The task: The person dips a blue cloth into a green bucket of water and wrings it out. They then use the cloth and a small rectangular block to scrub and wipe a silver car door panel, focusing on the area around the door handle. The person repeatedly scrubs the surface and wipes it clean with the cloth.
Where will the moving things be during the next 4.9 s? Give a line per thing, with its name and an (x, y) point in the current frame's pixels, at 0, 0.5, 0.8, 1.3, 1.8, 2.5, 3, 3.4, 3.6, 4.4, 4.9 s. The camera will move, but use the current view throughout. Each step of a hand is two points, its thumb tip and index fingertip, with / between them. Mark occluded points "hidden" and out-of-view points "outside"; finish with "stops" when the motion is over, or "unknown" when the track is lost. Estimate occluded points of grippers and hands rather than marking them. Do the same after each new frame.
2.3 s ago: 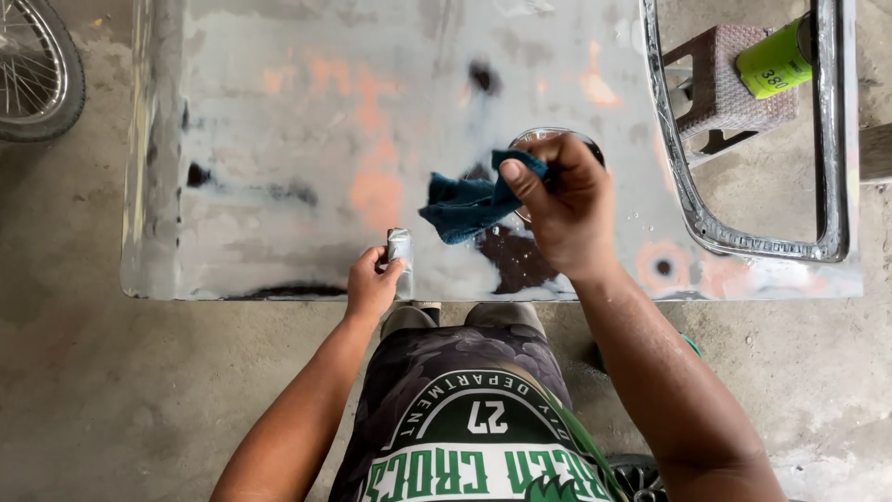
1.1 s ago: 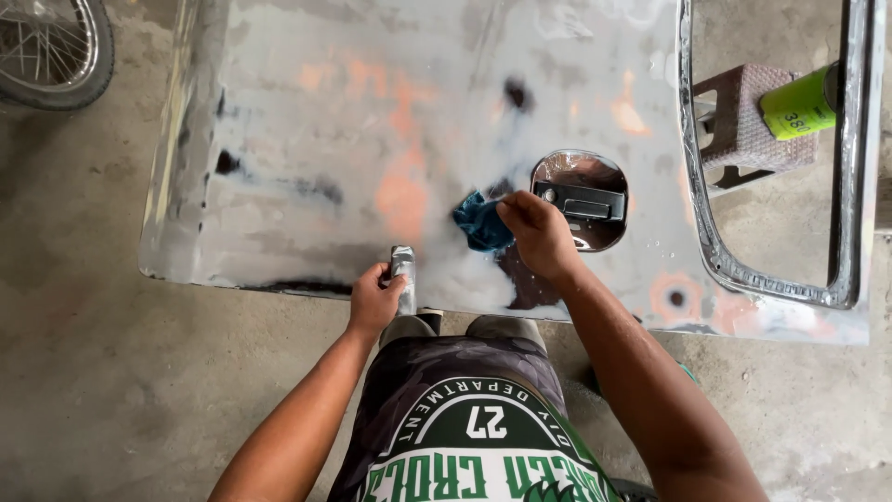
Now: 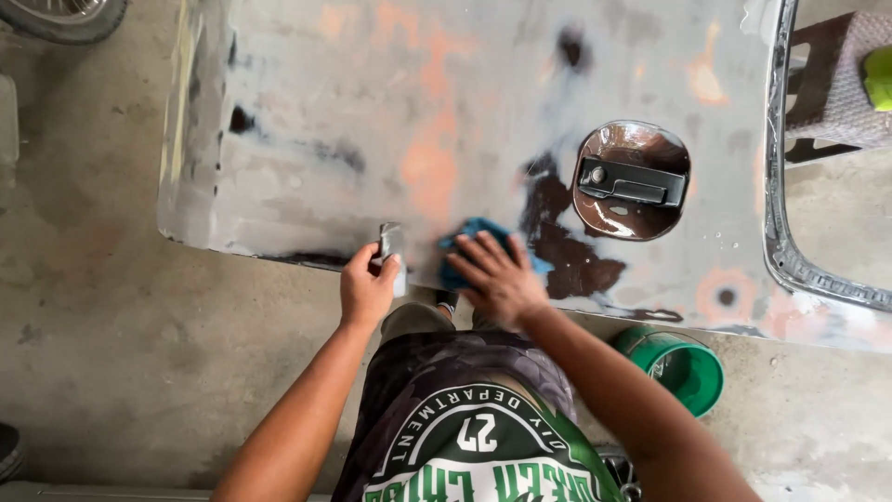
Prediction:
blue cloth: (481, 251) (559, 229) (594, 224) stops
small dark rectangular sanding block: (392, 254) (479, 222) (480, 256) (466, 211) (434, 205) (488, 277) (477, 259) (520, 262) (478, 192) (456, 198) (440, 253)
left hand: (395, 258)/(390, 252) (477, 250)/(478, 222) (483, 299)/(494, 257) (496, 255)/(480, 209) (482, 251)/(477, 209) (509, 327)/(495, 269) (504, 314)/(497, 257) (517, 307)/(522, 256) (522, 250)/(500, 198) (493, 242)/(465, 194) (480, 301)/(456, 253)
right hand: (460, 295)/(452, 253) (520, 265)/(527, 223) (564, 242)/(584, 208) (563, 243)/(582, 210) (564, 241)/(581, 210) (565, 238)/(592, 211) (568, 236)/(597, 211) (572, 232)/(596, 209) (570, 233)/(593, 210) stops

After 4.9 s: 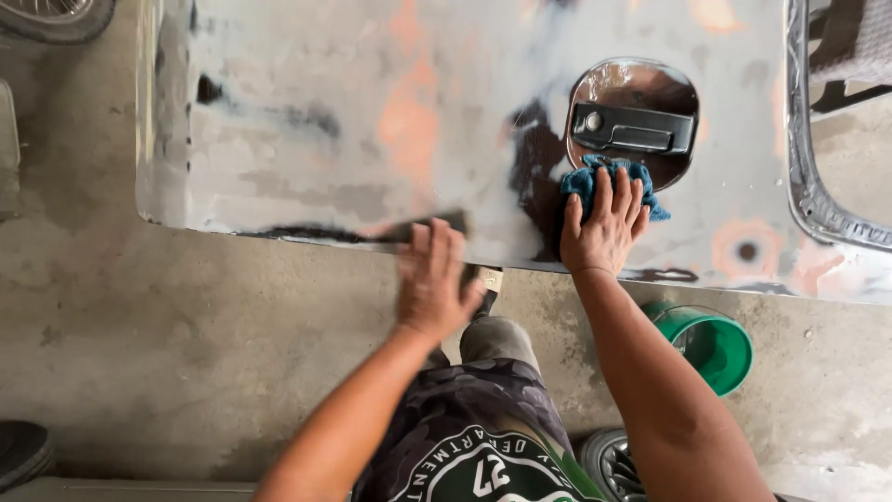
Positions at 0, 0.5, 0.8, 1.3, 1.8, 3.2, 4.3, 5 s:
blue cloth: (610, 185) (596, 187) (590, 186) (576, 211) (576, 233) (588, 185) (558, 76) (443, 211)
small dark rectangular sanding block: (432, 227) (407, 216) (456, 217) (426, 117) (511, 112) (441, 149) (333, 117) (353, 191)
left hand: (479, 279)/(450, 227) (462, 253)/(419, 213) (493, 264)/(478, 214) (489, 173)/(457, 123) (550, 182)/(539, 117) (453, 210)/(453, 155) (335, 154)/(335, 125) (352, 217)/(355, 188)
right hand: (572, 199)/(602, 169) (565, 205)/(596, 176) (565, 206)/(593, 175) (561, 209)/(578, 173) (567, 195)/(587, 160) (609, 111)/(621, 103) (514, 44)/outside (415, 247)/(407, 209)

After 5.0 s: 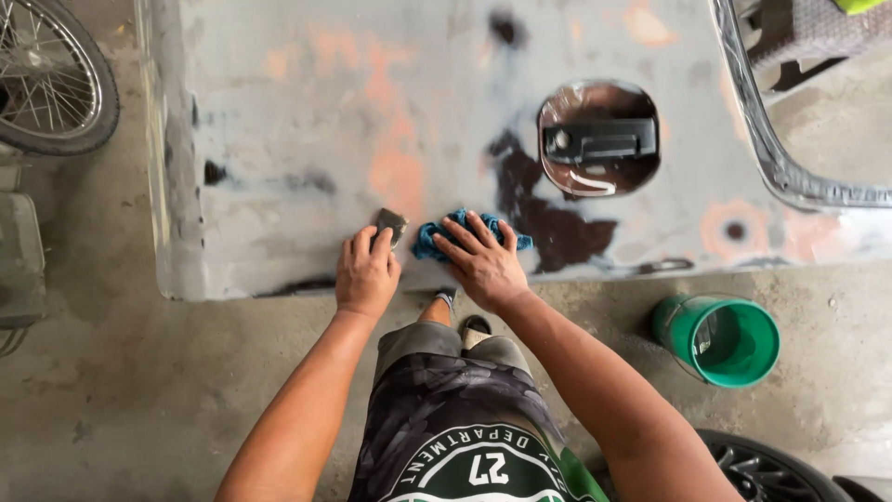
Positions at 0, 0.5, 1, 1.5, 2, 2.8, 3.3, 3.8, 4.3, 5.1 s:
blue cloth: (467, 236) (498, 259) (524, 284) (599, 331) (634, 369) (673, 352) (673, 352) (673, 352) (682, 370) (673, 343)
small dark rectangular sanding block: (386, 231) (505, 312) (520, 320) (564, 322) (704, 394) (706, 354) (689, 370) (653, 356) (665, 353) (670, 343)
left hand: (389, 254)/(388, 228) (506, 302)/(516, 282) (517, 329)/(529, 306) (559, 325)/(571, 308) (704, 397)/(710, 387) (703, 357)/(707, 352) (688, 371)/(691, 365) (652, 358)/(654, 351) (665, 356)/(667, 347) (667, 346)/(668, 338)
right hand: (448, 270)/(436, 238) (533, 309)/(530, 283) (591, 330)/(572, 313) (718, 378)/(703, 356) (780, 419)/(791, 405) (684, 433)/(691, 425) (681, 417)/(682, 417) (666, 354)/(681, 356) (679, 379)/(678, 372) (665, 349)/(667, 350)

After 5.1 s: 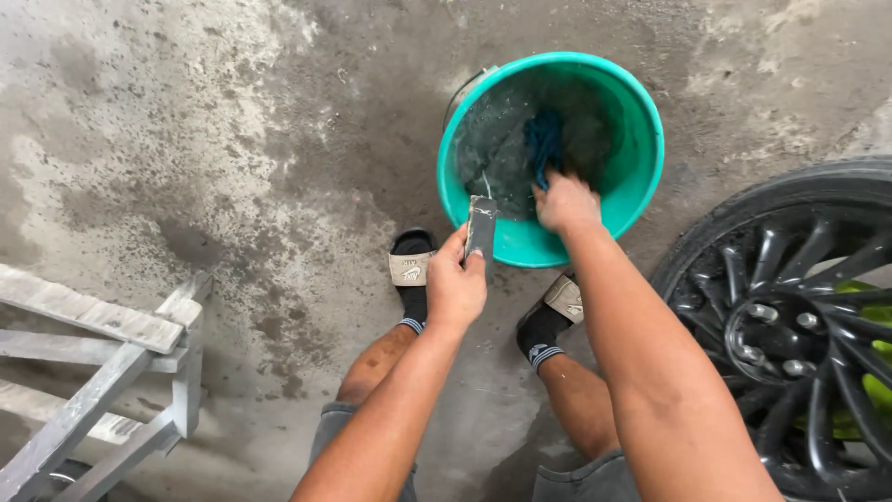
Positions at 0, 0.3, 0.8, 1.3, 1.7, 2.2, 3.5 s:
blue cloth: (544, 145) (553, 198) (546, 232) (569, 194) (658, 399) outside outside
small dark rectangular sanding block: (481, 233) (480, 227) (520, 258) (498, 245) (514, 249) outside outside
left hand: (477, 252)/(473, 223) (479, 242)/(473, 211) (526, 280)/(523, 243) (495, 262)/(492, 232) (510, 278)/(504, 240) outside outside
right hand: (536, 179)/(546, 167) (549, 225)/(551, 225) (563, 203)/(560, 220) (556, 206)/(566, 195) (689, 445)/(671, 409) outside outside

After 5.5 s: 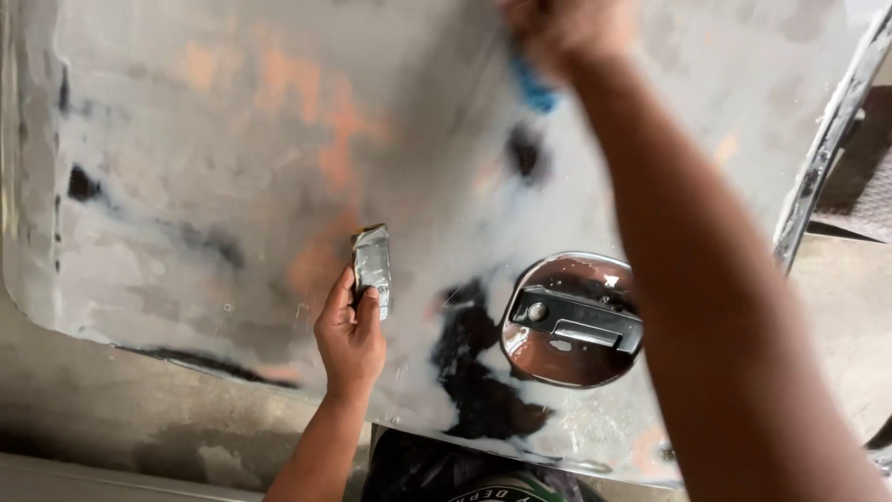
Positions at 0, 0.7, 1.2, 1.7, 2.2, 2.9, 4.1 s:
blue cloth: hidden (711, 108) (718, 158) (742, 145) (724, 148) (728, 160) (737, 163)
small dark rectangular sanding block: (372, 271) (378, 270) (455, 203) (564, 156) (509, 37) (582, 20) (562, 95)
left hand: (374, 291)/(360, 260) (377, 294)/(365, 262) (446, 238)/(449, 199) (589, 218)/(585, 158) (598, 115)/(562, 53) (648, 112)/(621, 31) (614, 182)/(598, 106)

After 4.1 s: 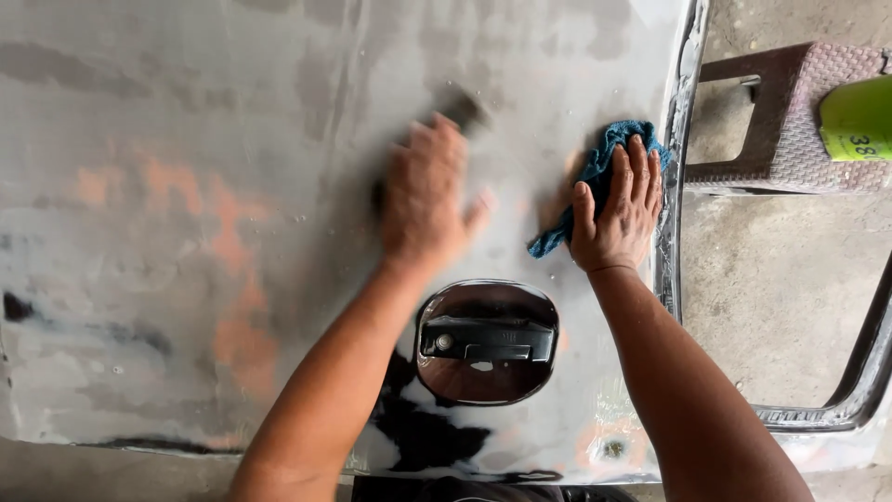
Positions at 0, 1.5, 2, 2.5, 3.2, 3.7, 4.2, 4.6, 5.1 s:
blue cloth: (613, 167) (611, 164) (615, 169) (607, 170) (574, 195) (325, 337) (365, 214) (380, 143) (369, 125)
small dark rectangular sanding block: (449, 123) (500, 219) (502, 234) (464, 138) (452, 177) (452, 177) (494, 196) (477, 156) (480, 166)
left hand: (497, 207)/(465, 139) (522, 276)/(496, 195) (500, 283)/(474, 207) (510, 222)/(482, 156) (419, 361)/(400, 311) (345, 377)/(300, 328) (391, 244)/(353, 198) (408, 174)/(368, 122) (399, 160)/(356, 111)
right hand: (581, 183)/(621, 144) (587, 179)/(625, 141) (583, 181)/(623, 143) (581, 183)/(619, 146) (572, 202)/(583, 182) (338, 336)/(350, 293) (474, 251)/(484, 236) (500, 211)/(504, 172) (549, 189)/(540, 163)

